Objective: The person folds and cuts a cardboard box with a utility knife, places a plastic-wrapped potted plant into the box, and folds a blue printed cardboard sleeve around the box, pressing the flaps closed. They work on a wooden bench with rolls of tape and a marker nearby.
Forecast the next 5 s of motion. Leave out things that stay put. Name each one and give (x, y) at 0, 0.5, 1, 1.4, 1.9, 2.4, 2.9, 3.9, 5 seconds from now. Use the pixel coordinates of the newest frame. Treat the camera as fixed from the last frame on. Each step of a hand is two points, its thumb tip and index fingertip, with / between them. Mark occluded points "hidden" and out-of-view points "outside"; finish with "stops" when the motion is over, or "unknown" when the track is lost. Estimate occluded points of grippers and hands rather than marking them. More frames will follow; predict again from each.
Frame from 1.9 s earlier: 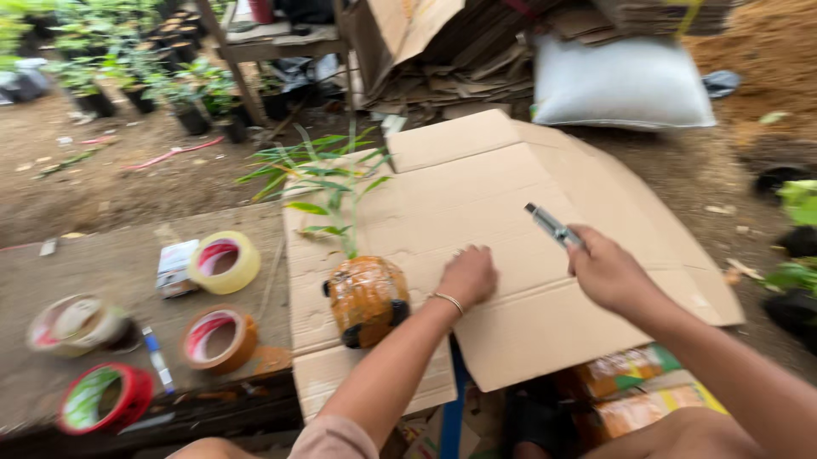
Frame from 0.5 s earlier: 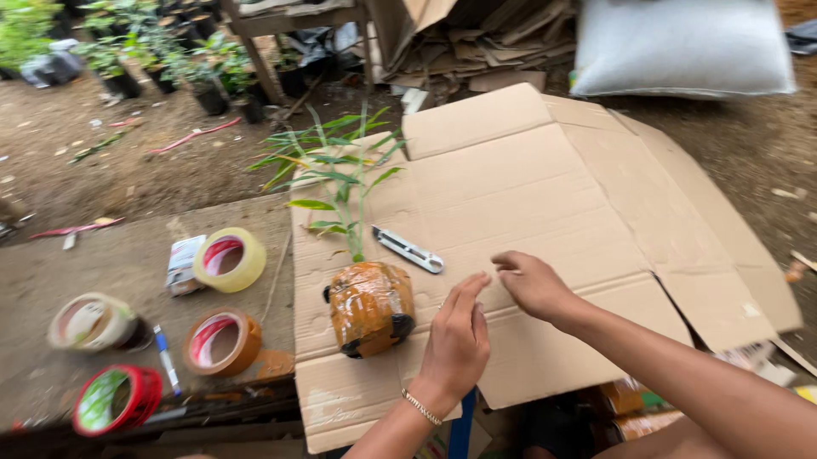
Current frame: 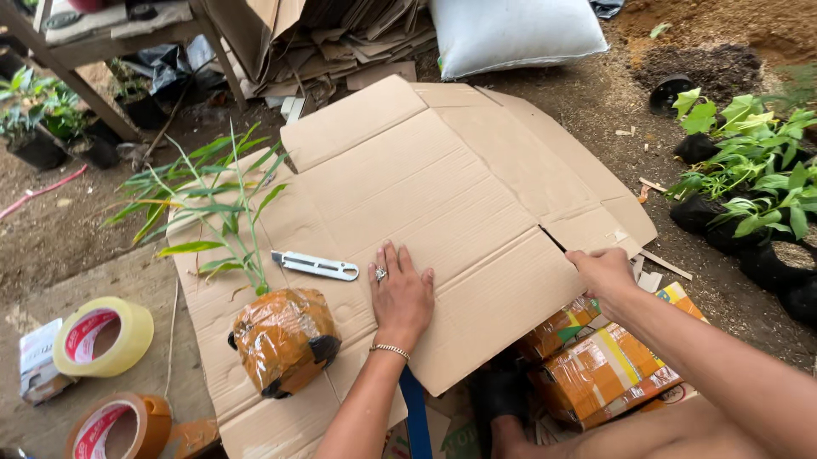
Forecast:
silver utility knife: (315, 265) (315, 265) (315, 265) (315, 265) (315, 265) (315, 265) (315, 265) (315, 265) (339, 239)
flattened cardboard box with blue print: (402, 217) (414, 214) (410, 207) (414, 202) (427, 206) (414, 204) (441, 200) (433, 216) (418, 229)
left hand: (428, 271)/(400, 246) (410, 265)/(400, 240) (408, 260)/(384, 233) (389, 251)/(383, 227) (397, 252)/(382, 217) (402, 255)/(387, 222) (399, 255)/(387, 222) (407, 246)/(403, 234) (217, 375)/(218, 355)
right hand: (568, 254)/(572, 265) (585, 301)/(545, 288) (545, 251)/(513, 239) (546, 227)/(515, 211) (539, 226)/(510, 210) (549, 216)/(521, 199) (652, 130)/(618, 123) (489, 269)/(475, 257) (356, 246)/(354, 244)

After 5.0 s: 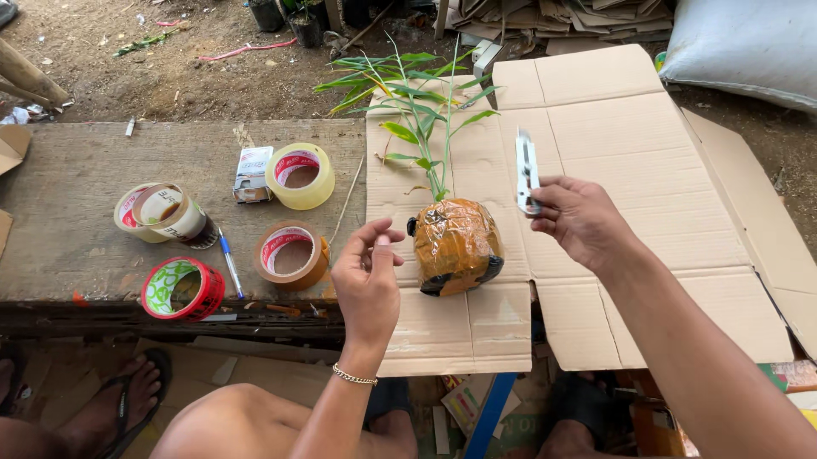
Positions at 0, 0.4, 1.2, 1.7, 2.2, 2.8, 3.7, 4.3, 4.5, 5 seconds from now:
silver utility knife: (527, 172) (372, 213) (675, 202) (677, 195) stops
flattened cardboard box with blue print: (600, 204) (600, 204) (600, 204) (600, 204) (600, 204) (589, 255) (637, 198) (622, 198) stops
plant with tape-wrapped pot: (456, 246) (456, 246) (456, 246) (456, 246) (460, 240) (589, 202) (596, 270) (572, 268) (572, 268) (582, 274)
left hand: (386, 236)/(390, 221) (367, 221)/(377, 218) (380, 247)/(368, 233) (398, 280)/(357, 267) (400, 279)/(361, 266) (400, 277)/(358, 270) (412, 208)/(410, 195) (532, 241)/(519, 211) stops
right hand: (536, 187)/(530, 185) (406, 241)/(406, 224) (687, 220)/(693, 215) (517, 204)/(537, 197) (455, 237)/(482, 197) (600, 191)/(605, 175) (604, 246)/(601, 248) (613, 229)/(586, 231) (607, 229)/(588, 227) (592, 251)/(575, 242)

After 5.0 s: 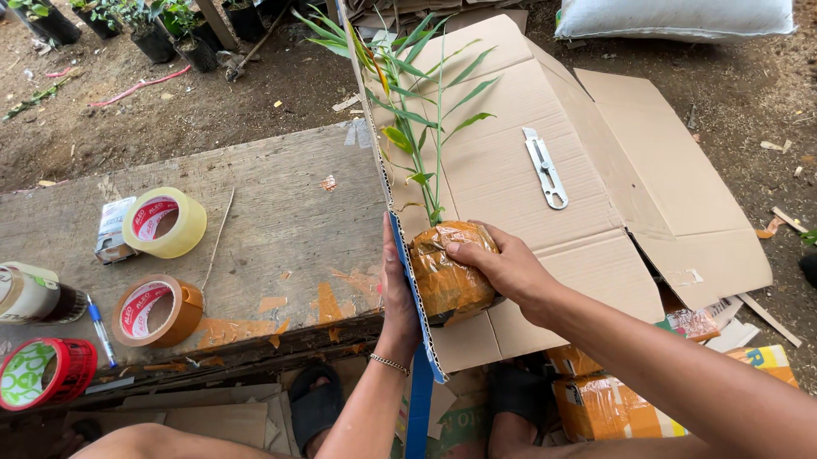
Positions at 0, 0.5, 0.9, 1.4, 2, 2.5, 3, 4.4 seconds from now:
left hand: (386, 247)/(389, 212) (408, 254)/(390, 212) (439, 252)/(396, 210) (441, 252)/(395, 215) (436, 254)/(396, 212) (420, 253)/(394, 214) (426, 256)/(398, 215) (389, 248)/(384, 219)
right hand: (452, 246)/(451, 235) (484, 215)/(473, 229) (490, 249)/(468, 269) (552, 180)/(549, 120) (440, 267)/(479, 191) (450, 263)/(485, 190) (505, 222)/(526, 163) (506, 199)/(438, 243)

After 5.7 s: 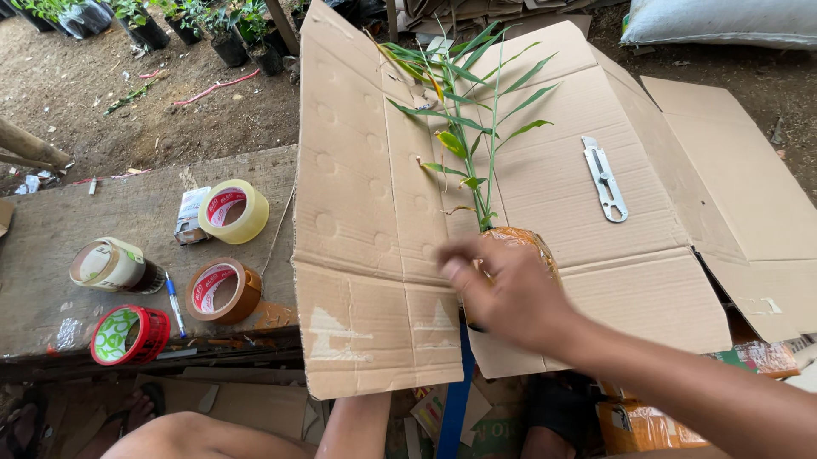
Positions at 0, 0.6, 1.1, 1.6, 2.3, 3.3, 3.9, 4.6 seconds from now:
flattened cardboard box with blue print: (551, 185) (558, 185) (561, 187) (564, 189) (564, 189) (571, 187) stops
plant with tape-wrapped pot: (517, 261) (514, 275) (521, 255) (487, 282) (486, 282) hidden hidden hidden
left hand: (342, 267)/(386, 245) (436, 259)/(441, 221) (452, 255)/(443, 221) (395, 272)/(445, 234) (413, 264)/(450, 233) (476, 263)/(441, 227) (483, 257)/(456, 238) (510, 265)/(465, 206)
right hand: (453, 272)/(445, 258) (530, 246)/(523, 229) (523, 249)/(514, 229) (509, 247)/(510, 228) (505, 249)/(508, 232) (585, 218)/(519, 235) (603, 217)/(533, 234) (556, 236)/(540, 250)

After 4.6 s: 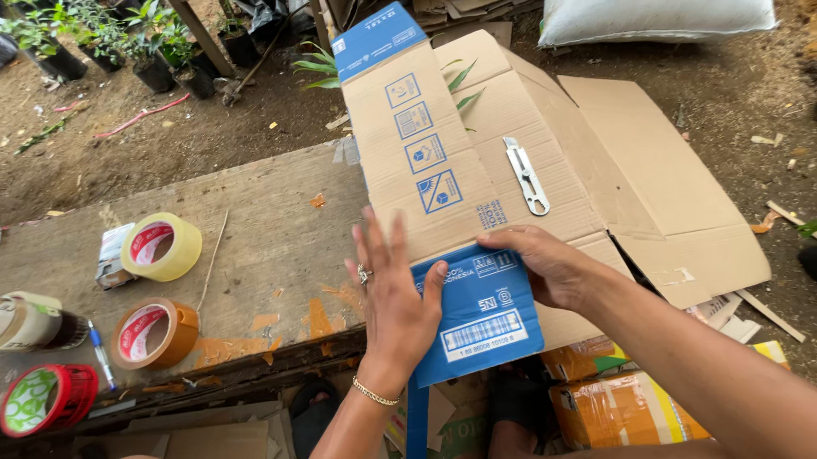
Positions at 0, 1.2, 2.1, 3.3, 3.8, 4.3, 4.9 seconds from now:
silver utility knife: (526, 176) (526, 176) (526, 176) (425, 108) (293, 154) (257, 133) (235, 104)
flattened cardboard box with blue print: (489, 185) (488, 181) (470, 194) (474, 195) (484, 169) (459, 178) (449, 172)
left hand: (443, 267)/(391, 215) (498, 307)/(470, 226) (263, 248)/(264, 206) (259, 211)/(257, 205) (254, 118)/(240, 118) (241, 100)/(244, 110) (232, 95)/(244, 99)
right hand: (481, 234)/(471, 248) (480, 219)/(451, 243) (455, 177)/(455, 159) (437, 138)/(429, 131) (307, 168)/(315, 167) (271, 152)/(284, 133) (270, 140)/(261, 94)

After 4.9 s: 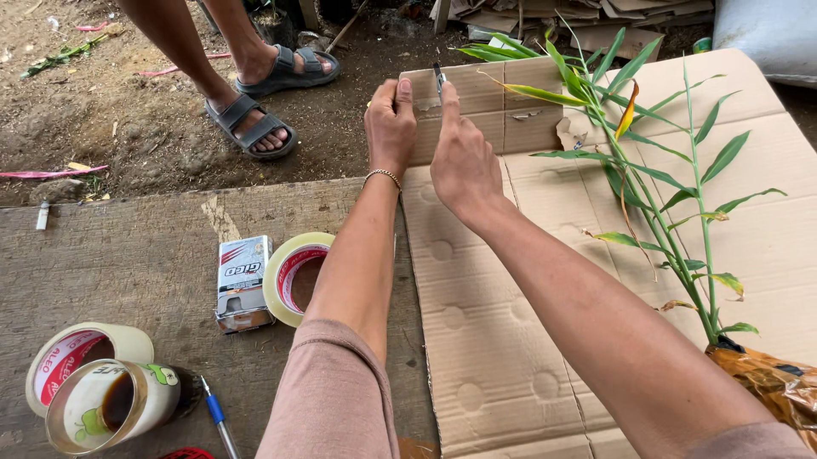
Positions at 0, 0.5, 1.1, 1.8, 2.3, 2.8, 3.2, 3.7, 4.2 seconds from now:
silver utility knife: (440, 89) (444, 88) (444, 85) (441, 86) (440, 90) (440, 108) (440, 130) (442, 146) (445, 165)
flattened cardboard box with blue print: (734, 242) (734, 245) (732, 246) (733, 245) (734, 246) (742, 245) (740, 246) (746, 247) (750, 246)
left hand: (404, 69)/(409, 76) (407, 82)/(403, 68) (408, 85)/(400, 75) (416, 80)/(398, 80) (416, 84)/(399, 86) (416, 86)/(400, 88) (414, 86)/(400, 92) (414, 83)/(397, 91) (414, 79)/(398, 88)
right hand: (451, 142)/(457, 77) (454, 148)/(452, 82) (448, 147)/(452, 81) (450, 137)/(448, 83) (451, 148)/(449, 86) (454, 166)/(448, 106) (458, 185)/(448, 134) (460, 193)/(449, 145) (469, 208)/(455, 157)

